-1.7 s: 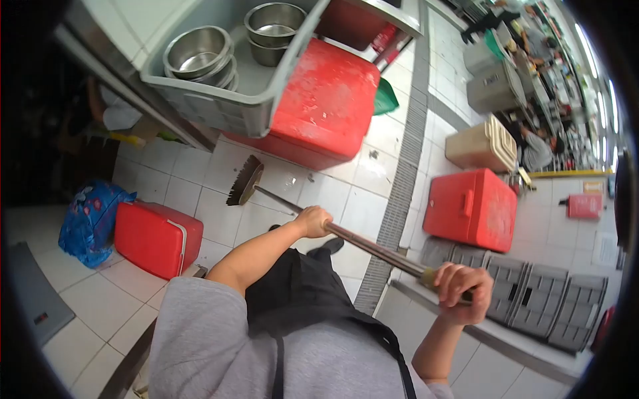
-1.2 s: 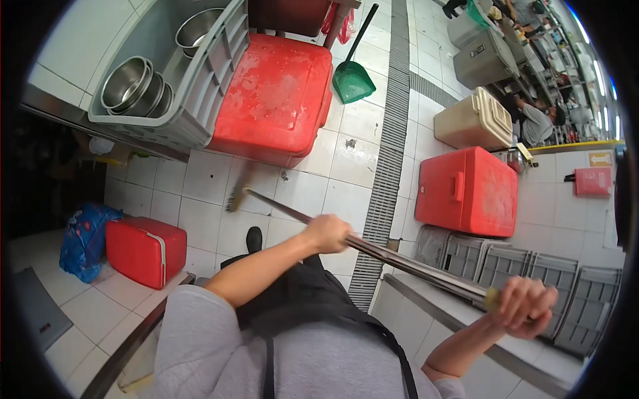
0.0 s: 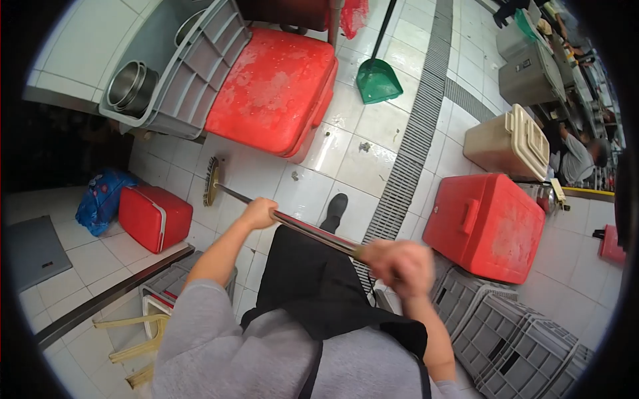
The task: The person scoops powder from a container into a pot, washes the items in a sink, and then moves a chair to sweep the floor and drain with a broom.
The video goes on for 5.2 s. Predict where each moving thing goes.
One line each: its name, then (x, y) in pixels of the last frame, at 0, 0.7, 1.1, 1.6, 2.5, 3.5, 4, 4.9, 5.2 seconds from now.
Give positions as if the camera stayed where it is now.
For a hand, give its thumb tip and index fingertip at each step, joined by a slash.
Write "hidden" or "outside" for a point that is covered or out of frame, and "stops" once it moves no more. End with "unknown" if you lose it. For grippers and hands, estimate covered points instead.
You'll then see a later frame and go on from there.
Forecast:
broom with long metal handle: (252, 202) (242, 239) (225, 321) (254, 305) (472, 174) (402, 75) (440, 91) (477, 22) (484, 22)
green long-handled dustpan: (378, 79) (378, 79) (378, 79) (378, 79) (378, 79) (386, 67) (375, 81) (387, 77) (387, 77)
left hand: (281, 217)/(273, 215) (294, 242)/(285, 240) (297, 319)/(286, 312) (292, 284)/(289, 283) (454, 180)/(444, 184) (397, 64)/(400, 73) (433, 83)/(436, 89) (476, 22)/(475, 27) (488, 27)/(486, 29)
right hand: (404, 263)/(383, 271) (323, 388)/(311, 375) outside outside (588, 228)/(578, 232) outside (414, 6)/(412, 8) unknown

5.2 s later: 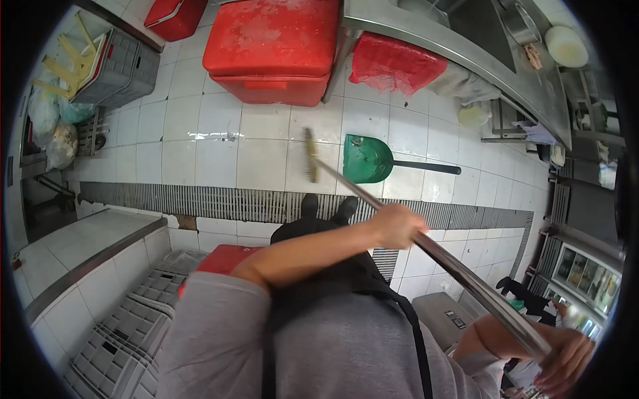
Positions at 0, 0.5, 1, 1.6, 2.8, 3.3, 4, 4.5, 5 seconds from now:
broom with long metal handle: (379, 205) (274, 157) (384, 204) (308, 156) (324, 161) (389, 191) (510, 208) (513, 216) (519, 207)
green long-handled dustpan: (370, 160) (370, 160) (370, 160) (370, 160) (370, 160) (407, 171) (438, 181) stops
left hand: (415, 234)/(410, 231) (300, 171)/(298, 169) (402, 238)/(404, 234) (333, 178)/(327, 176) (338, 163)/(328, 164) (395, 192)/(388, 191) (483, 219)/(483, 217) (491, 225)/(488, 225) (526, 222)/(525, 220)

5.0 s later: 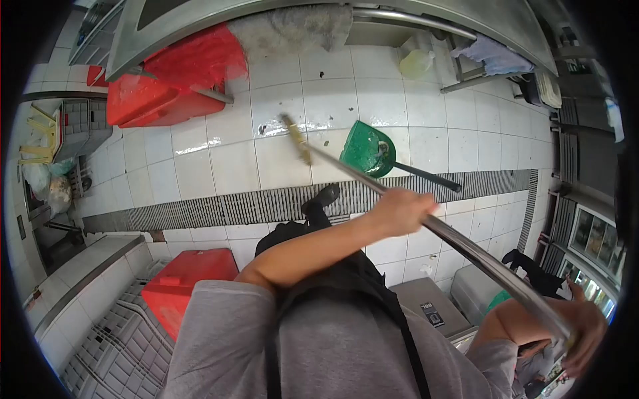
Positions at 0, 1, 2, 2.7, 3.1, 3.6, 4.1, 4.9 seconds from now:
broom with long metal handle: (379, 189) (369, 159) (334, 224) (323, 132) (319, 141) (325, 145) (354, 154) (361, 139)
left hand: (429, 212)/(425, 208) (379, 192)/(368, 187) (332, 259)/(326, 246) (300, 146)/(294, 139) (291, 150)/(289, 148) (304, 162)/(306, 160) (347, 183)/(346, 181) (342, 156)/(337, 150)

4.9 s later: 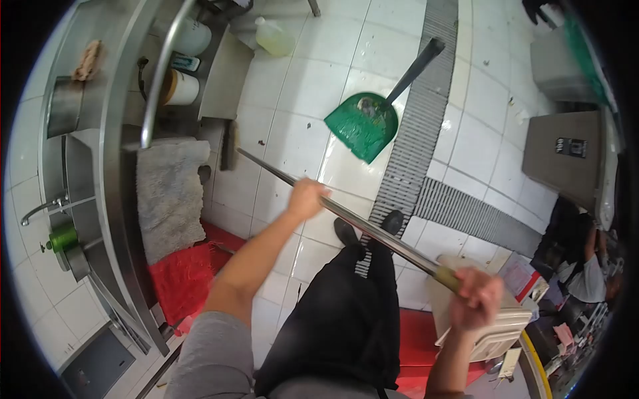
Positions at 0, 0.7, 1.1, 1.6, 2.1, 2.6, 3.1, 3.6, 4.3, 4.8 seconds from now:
broom with long metal handle: (298, 186) (236, 378) (213, 309) (301, 91) (266, 134) (204, 137) (299, 147) (560, 82) (534, 63) hidden
green long-handled dustpan: (365, 123) (365, 123) (365, 123) (365, 123) (367, 122) (415, 117) (484, 145) stops
left hand: (330, 194)/(320, 198) (367, 346)/(360, 339) (321, 273)/(319, 269) (326, 60)/(316, 90) (240, 98)/(244, 136) (181, 96)/(184, 141) (322, 138)/(307, 149) (543, 112)/(535, 119) (465, 111)/(454, 118) unknown

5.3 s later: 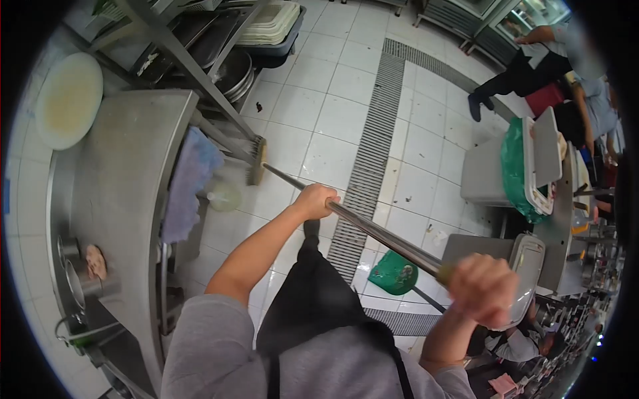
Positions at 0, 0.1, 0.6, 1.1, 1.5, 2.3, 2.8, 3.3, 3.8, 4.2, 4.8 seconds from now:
broom with long metal handle: (305, 188) (306, 161) (358, 77) (318, 97) (309, 71) (351, 48) (412, 29) (363, 13) (428, 3) outside outside
left hand: (337, 207)/(332, 204) (337, 193)/(334, 189) (398, 129)/(392, 129) (324, 115)/(323, 115) (300, 95)/(295, 95) (367, 82)/(362, 81) (440, 64)/(438, 63) (372, 56)/(368, 56) (454, 40)/(444, 41) (407, 43)/(405, 41) (409, 16)/(408, 15)
right hand: (501, 318)/(482, 318) (478, 239)/(458, 247) (596, 129)/(581, 125) (421, 115)/(418, 115) (378, 80)/(374, 80) (462, 31)/(458, 39) (542, 9)/(534, 2) outside unknown

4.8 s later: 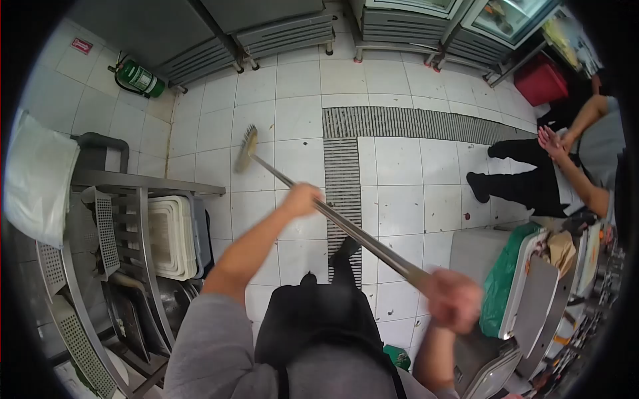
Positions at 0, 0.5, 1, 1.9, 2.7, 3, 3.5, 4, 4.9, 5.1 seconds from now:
broom with long metal handle: (296, 188) (437, 198) (444, 67) (466, 81) (483, 64) (512, 100) (520, 104) (531, 130) (547, 212) (527, 231)
left hand: (319, 206)/(318, 202) (449, 243)/(448, 240) (431, 105)/(430, 99) (438, 123)/(436, 121) (464, 100)/(461, 93) (490, 157)/(486, 152) (496, 146)/(495, 140) (506, 177)/(507, 180) (507, 255)/(504, 247) (479, 252)/(481, 247)

